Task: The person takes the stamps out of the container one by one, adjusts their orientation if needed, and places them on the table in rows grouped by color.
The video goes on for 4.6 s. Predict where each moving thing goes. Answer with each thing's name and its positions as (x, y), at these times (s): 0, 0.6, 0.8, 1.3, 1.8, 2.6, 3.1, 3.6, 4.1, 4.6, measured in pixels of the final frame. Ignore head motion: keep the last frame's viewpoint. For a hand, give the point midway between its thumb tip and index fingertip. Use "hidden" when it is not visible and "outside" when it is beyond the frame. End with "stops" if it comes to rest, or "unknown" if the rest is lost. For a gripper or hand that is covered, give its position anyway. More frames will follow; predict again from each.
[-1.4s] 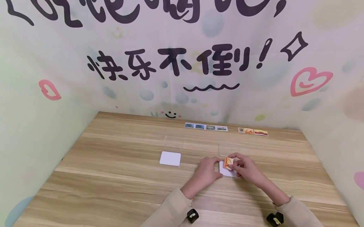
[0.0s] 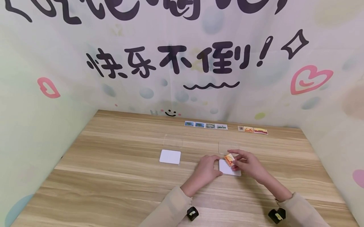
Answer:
orange and white postage stamp: (230, 160) (230, 158) (230, 157) (230, 155) (232, 154) (235, 150) (235, 148) (235, 148) (236, 146) (236, 145)
right hand: (230, 157) (232, 157) (231, 157) (233, 156) (235, 152) (237, 148) (238, 147) (238, 146) (238, 143) (239, 143)

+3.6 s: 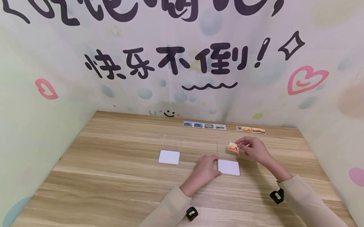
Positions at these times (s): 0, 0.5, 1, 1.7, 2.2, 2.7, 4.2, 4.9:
orange and white postage stamp: (234, 148) (234, 146) (235, 145) (236, 142) (236, 140) (236, 138) (235, 134) (235, 133)
right hand: (236, 145) (236, 143) (237, 143) (238, 140) (238, 138) (238, 136) (237, 131) (237, 130)

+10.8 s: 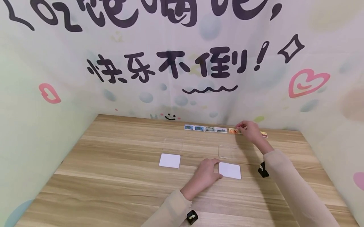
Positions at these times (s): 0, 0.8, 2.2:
left hand: (220, 169) (219, 167) (200, 152)
right hand: (236, 128) (238, 135) (238, 148)

